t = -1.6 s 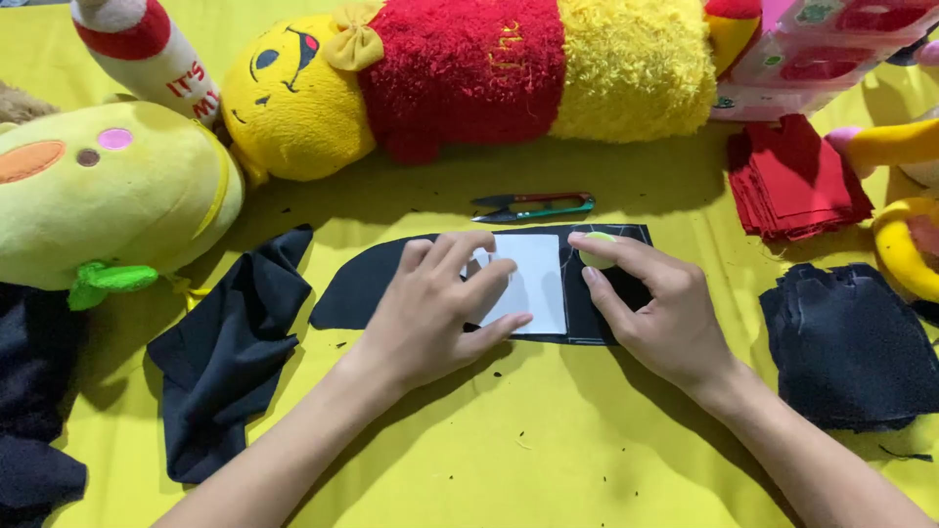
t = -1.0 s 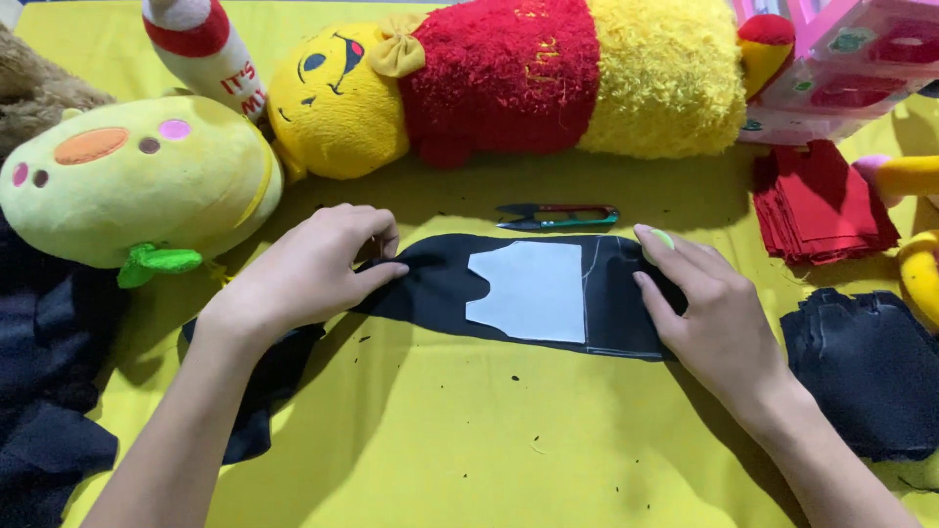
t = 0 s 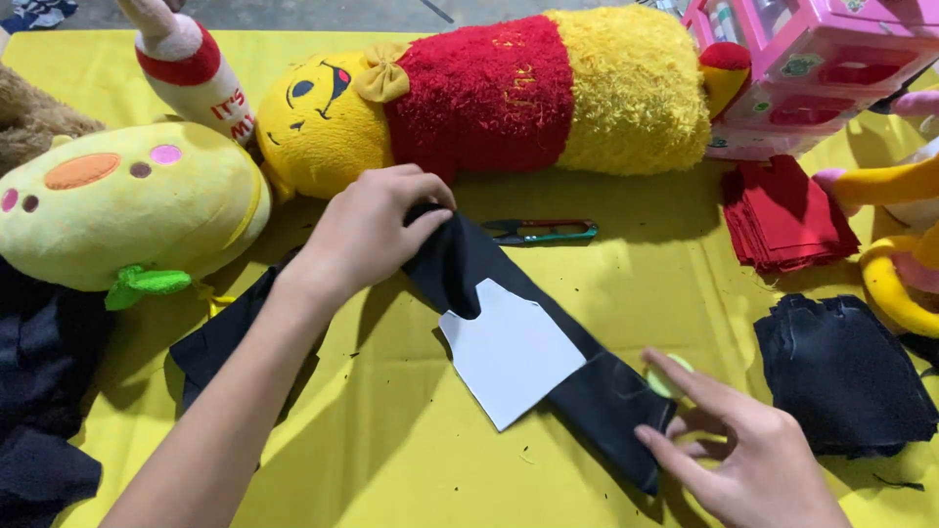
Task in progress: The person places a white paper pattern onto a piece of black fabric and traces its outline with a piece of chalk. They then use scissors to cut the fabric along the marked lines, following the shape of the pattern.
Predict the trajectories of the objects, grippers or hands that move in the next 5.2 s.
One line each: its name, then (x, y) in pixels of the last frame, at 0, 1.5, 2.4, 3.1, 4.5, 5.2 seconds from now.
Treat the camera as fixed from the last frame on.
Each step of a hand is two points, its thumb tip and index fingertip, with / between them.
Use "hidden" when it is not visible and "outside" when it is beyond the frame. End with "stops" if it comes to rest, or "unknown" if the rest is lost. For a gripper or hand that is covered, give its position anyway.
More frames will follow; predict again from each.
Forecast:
long black fabric strip with chalk marks: (531, 345) (546, 361) (517, 333) (527, 382) (525, 347) (524, 345)
white paper vest pattern: (509, 352) (571, 297) (585, 289) stops
round light green chalk: (669, 375) (608, 231) (614, 276) stops
left hand: (444, 213)/(450, 211) (482, 321)/(477, 282) (503, 338)/(479, 268) (482, 335)/(479, 230) (511, 261)/(507, 172) (502, 280)/(467, 233)
right hand: (645, 441)/(648, 352) (648, 311)/(587, 223) (600, 287)/(600, 267) (567, 355)/(515, 325) (539, 415)/(515, 432) (571, 451)/(585, 516)

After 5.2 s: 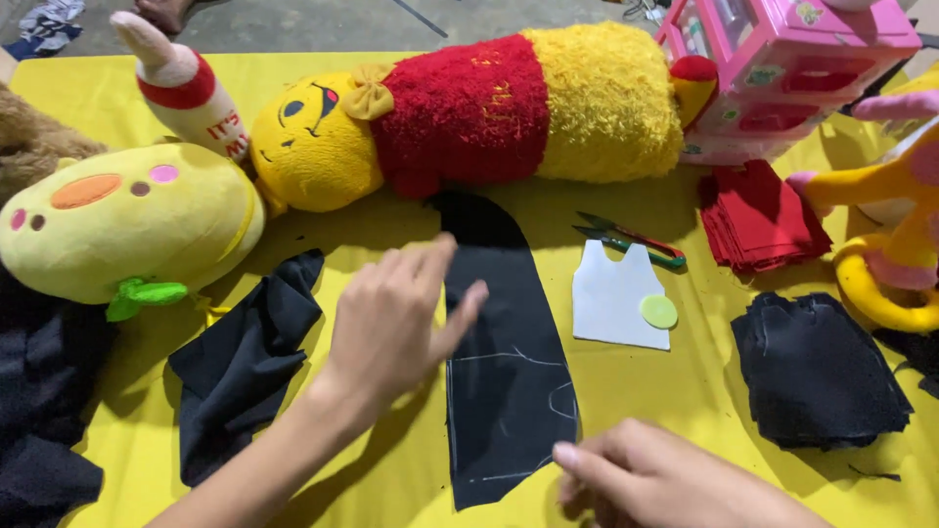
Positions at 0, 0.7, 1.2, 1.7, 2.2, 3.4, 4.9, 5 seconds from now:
white paper vest pattern: (619, 299) (608, 298) (519, 313) (487, 301) (487, 313) (489, 288) stops
left hand: (482, 288)/(449, 244) (499, 378)/(492, 292) (484, 339)/(501, 290) (471, 336)/(469, 284) (469, 314)/(466, 248) (474, 326)/(487, 275) (473, 333)/(494, 296) (475, 332)/(490, 288)
right hand: (552, 451)/(567, 515) (641, 314)/(632, 313) (546, 275)/(518, 240) (547, 310)/(508, 288) (528, 317)/(513, 293) (525, 327)/(506, 290) (526, 328)/(505, 294) (523, 336)/(504, 289)

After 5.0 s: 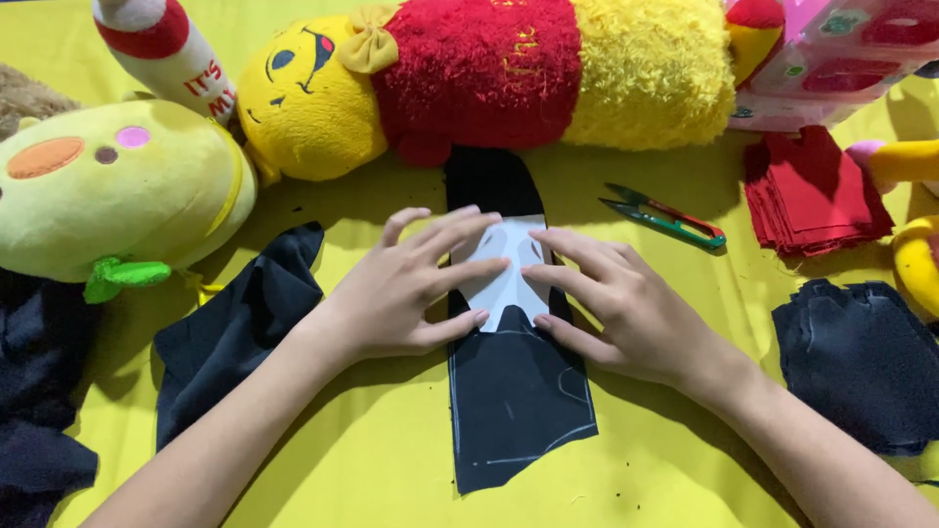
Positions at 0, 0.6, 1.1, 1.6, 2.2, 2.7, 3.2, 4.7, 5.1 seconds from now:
white paper vest pattern: (503, 273) (523, 285) (511, 256) (513, 267) (510, 272) stops
round light green chalk: hidden hidden (647, 293) (647, 293) (593, 288) (579, 293) (572, 308) (565, 315) (564, 311)
left hand: (488, 318)/(506, 269) (487, 318)/(500, 283) (490, 314)/(498, 271) (498, 316)/(497, 279) (502, 312)/(542, 267) (498, 312)/(544, 280) (497, 318)/(545, 283) stops
right hand: (541, 322)/(521, 270) (537, 324)/(521, 263) (530, 341)/(511, 294) (650, 325)/(676, 298) (578, 283)/(629, 312) (572, 281)/(625, 317) (572, 290)/(617, 330) (567, 295)/(609, 337) (565, 294)/(607, 335)

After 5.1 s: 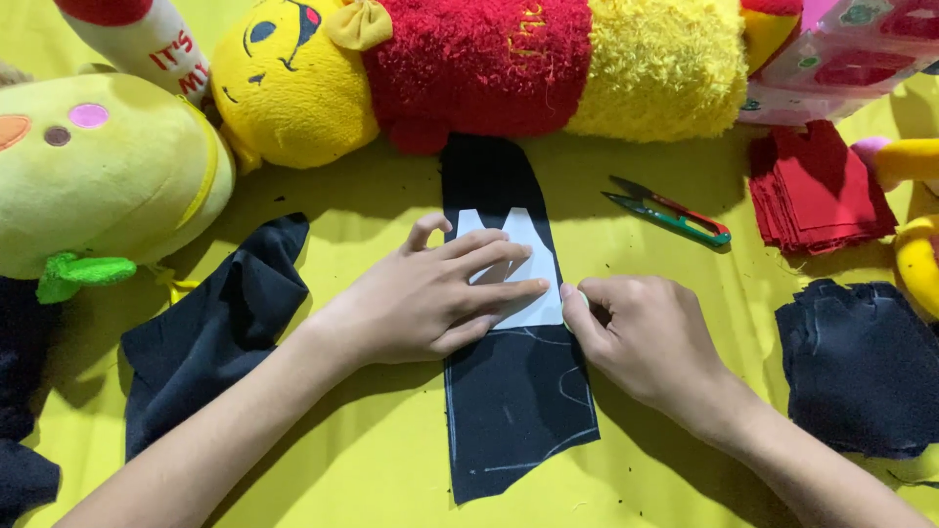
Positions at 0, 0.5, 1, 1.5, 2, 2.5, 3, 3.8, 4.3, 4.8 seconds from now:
round light green chalk: (568, 309) (563, 218) (574, 243) (563, 244) (539, 193) (561, 242) (551, 235) (536, 201) (518, 198) (508, 185)
right hand: (567, 291)/(611, 334) (560, 205)/(592, 247) (575, 245)/(580, 247) (562, 244)/(562, 230) (537, 185)/(535, 194) (557, 239)/(559, 226) (551, 230)/(552, 223) (535, 199)/(534, 195) (518, 198)/(514, 200) (519, 185)/(506, 181)

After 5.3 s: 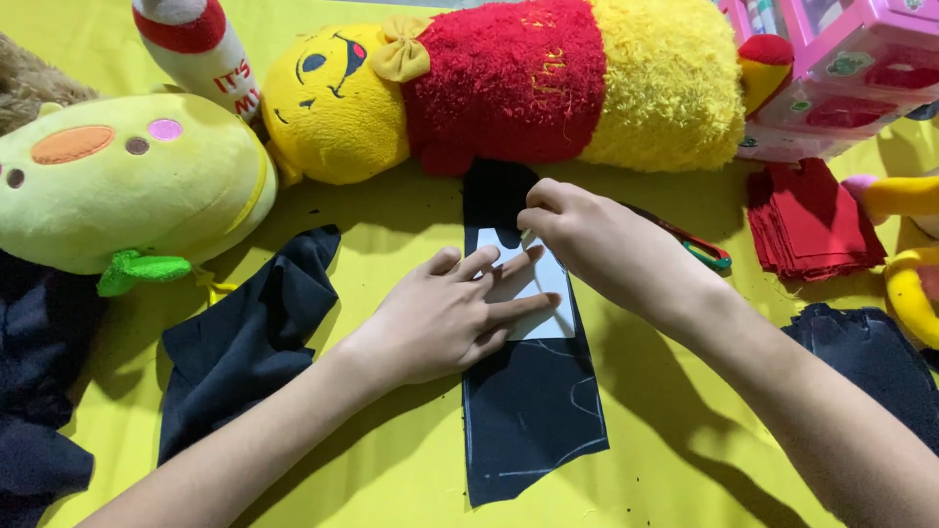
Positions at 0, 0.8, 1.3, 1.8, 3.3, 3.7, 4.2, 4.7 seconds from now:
round light green chalk: (527, 238) (508, 232) (499, 197) (492, 219) (535, 226) (467, 235) hidden hidden
left hand: (515, 330)/(559, 298) (512, 328)/(530, 314) (518, 331)/(535, 316) (515, 327)/(538, 311) (543, 333)/(554, 285) (548, 341)/(540, 287) (537, 342)/(541, 287) (543, 343)/(540, 298)
right hand: (557, 241)/(534, 238) (505, 226)/(501, 223) (497, 189)/(492, 178) (501, 218)/(484, 208) (537, 228)/(529, 210) (483, 235)/(457, 229) (491, 258)/(475, 269) (446, 251)/(430, 252)

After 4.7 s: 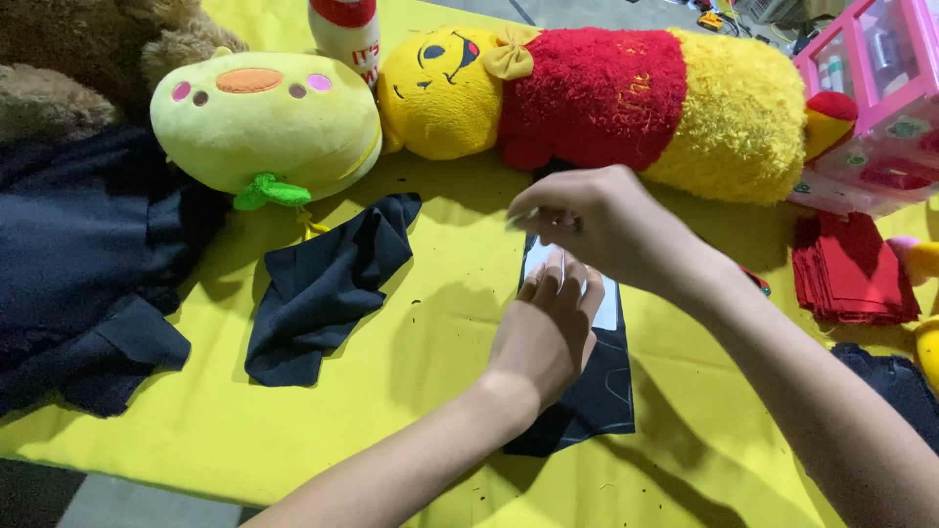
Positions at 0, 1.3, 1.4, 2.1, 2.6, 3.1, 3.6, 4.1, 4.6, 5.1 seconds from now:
left hand: (590, 325)/(592, 286) (580, 291)/(591, 270) (583, 291)/(591, 271) (579, 292)/(591, 271) (580, 290)/(593, 270) (579, 292)/(585, 273) (579, 296)/(566, 278) stops
right hand: (528, 223)/(515, 220) (640, 324)/(623, 302) (635, 336)/(617, 307) (652, 315)/(638, 293) (642, 326)/(630, 296) (638, 334)/(628, 315) (634, 337)/(627, 316) (637, 338)/(626, 317) (633, 335)/(627, 314) (653, 320)/(643, 298)

